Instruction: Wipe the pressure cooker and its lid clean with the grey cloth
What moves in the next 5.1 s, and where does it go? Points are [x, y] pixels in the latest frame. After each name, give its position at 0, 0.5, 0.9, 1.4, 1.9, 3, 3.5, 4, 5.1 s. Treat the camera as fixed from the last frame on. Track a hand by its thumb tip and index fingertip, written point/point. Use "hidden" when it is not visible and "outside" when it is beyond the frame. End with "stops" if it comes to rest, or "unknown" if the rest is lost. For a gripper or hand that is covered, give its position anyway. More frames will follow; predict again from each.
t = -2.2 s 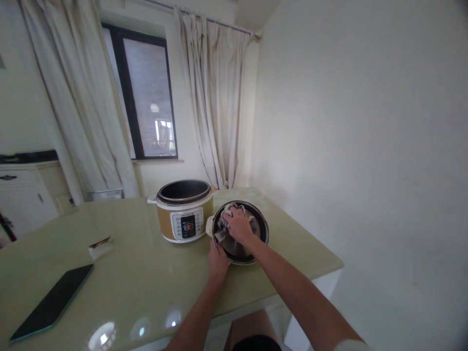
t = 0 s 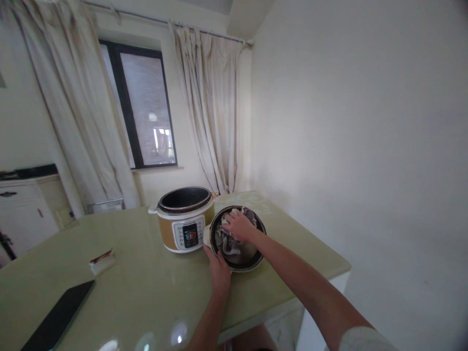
round pressure cooker lid: [238, 239] [240, 240] [238, 240] [239, 240] [235, 242] [235, 247] stops
grey patterned cloth: [236, 229] [243, 252] [249, 248] [228, 246] [239, 244] [224, 247] [246, 246] [234, 267] [243, 265]
left hand: [218, 251]/[204, 243] [220, 250]/[206, 240] [217, 252]/[201, 245] [216, 258]/[204, 244] [228, 263]/[229, 238] [223, 247]/[230, 248] [251, 235]/[248, 222] [235, 272]/[245, 261] [252, 258]/[256, 252]
right hand: [229, 233]/[223, 226] [243, 266]/[233, 244] [260, 232]/[259, 221] [236, 240]/[229, 235] [260, 231]/[254, 233] [260, 235]/[252, 239] [262, 236]/[253, 236] [263, 235]/[253, 230] [263, 234]/[256, 230]

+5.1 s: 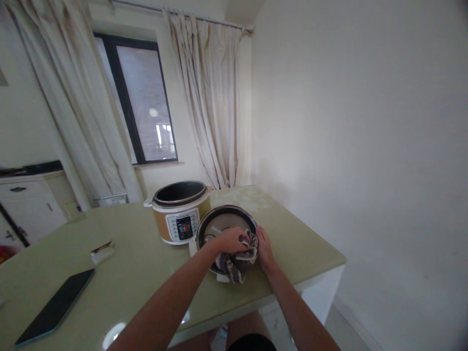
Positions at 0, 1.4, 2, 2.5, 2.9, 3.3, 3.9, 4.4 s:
grey patterned cloth: [235, 256] [223, 264] [228, 229] [236, 247] [231, 250] [231, 249] [236, 240] [223, 242]
left hand: [244, 250]/[249, 244] [217, 259]/[229, 261] [224, 219]/[230, 214] [240, 250]/[241, 232] [199, 248]/[193, 236] unknown
right hand: [257, 227]/[250, 223] [255, 228]/[248, 222] [253, 229]/[247, 221] [256, 228]/[248, 225] [257, 232]/[256, 220] [245, 234]/[238, 224] [234, 238]/[230, 226] [213, 241]/[212, 230]

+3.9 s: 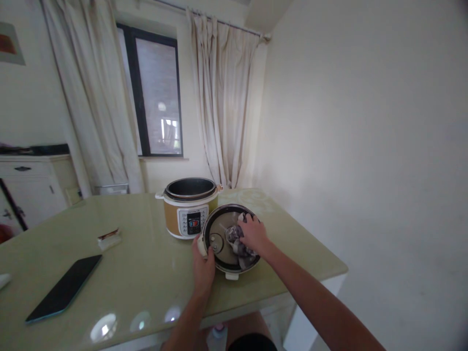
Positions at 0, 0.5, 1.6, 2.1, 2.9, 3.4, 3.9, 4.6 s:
grey patterned cloth: [243, 240] [230, 240] [235, 221] [240, 246] [240, 242] [233, 222] [242, 234] [242, 233]
right hand: [241, 237]/[238, 226] [220, 238]/[219, 228] [227, 226]/[222, 222] [241, 251]/[234, 240] [237, 260]/[234, 238] [225, 225]/[222, 224] [237, 249]/[235, 233] [244, 239]/[234, 232]

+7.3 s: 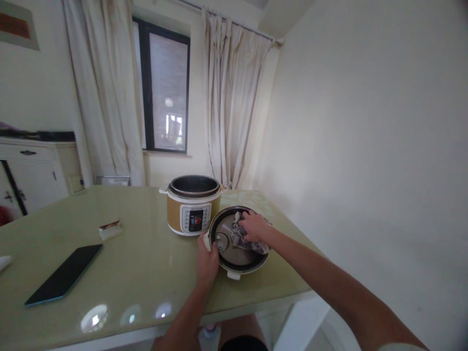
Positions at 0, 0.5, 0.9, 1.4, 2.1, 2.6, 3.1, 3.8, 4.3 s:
grey patterned cloth: [247, 235] [243, 237] [236, 243] [239, 231] [247, 233] [238, 251] [235, 234] [250, 230] [240, 252]
right hand: [244, 237]/[240, 226] [238, 239]/[234, 224] [233, 248]/[227, 236] [233, 229]/[231, 219] [241, 228]/[238, 219] [235, 256]/[231, 242] [229, 227]/[228, 221] [241, 225]/[238, 219] [235, 258]/[234, 248]

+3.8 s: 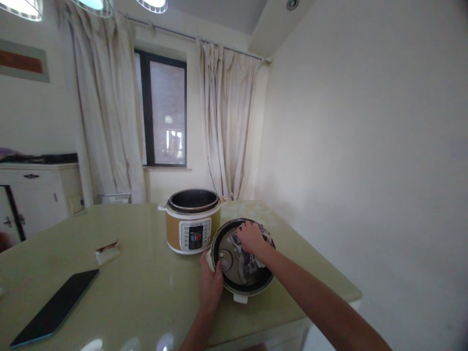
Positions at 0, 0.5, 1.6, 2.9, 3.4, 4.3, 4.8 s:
round pressure cooker lid: [244, 257] [244, 258] [238, 256] [233, 262] [232, 263] [234, 259] [234, 258]
grey patterned cloth: [252, 245] [243, 270] [238, 255] [218, 249] [233, 260] [219, 241] [236, 264]
left hand: [216, 260]/[210, 249] [216, 260]/[210, 250] [211, 262]/[204, 250] [231, 259]/[237, 258] [251, 254]/[253, 245] [235, 238]/[240, 241] [251, 277]/[254, 267]
right hand: [242, 240]/[239, 233] [239, 277]/[237, 266] [261, 238]/[257, 236] [261, 250]/[251, 245] [261, 250]/[252, 248] [262, 250]/[254, 245] [265, 248]/[253, 248]

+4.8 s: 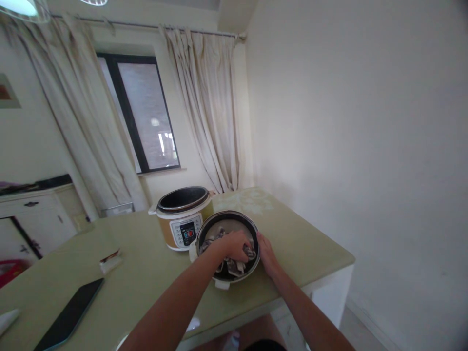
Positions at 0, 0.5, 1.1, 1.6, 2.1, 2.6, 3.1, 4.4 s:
grey patterned cloth: [230, 253] [201, 244] [222, 237] [232, 259] [216, 258] [223, 240] [217, 260] [221, 254]
left hand: [245, 262]/[249, 253] [217, 264]/[223, 255] [239, 230]/[241, 223] [245, 260]/[248, 253] [223, 269]/[229, 258] [236, 240]/[237, 233] [224, 269]/[228, 259] [224, 262]/[230, 253]

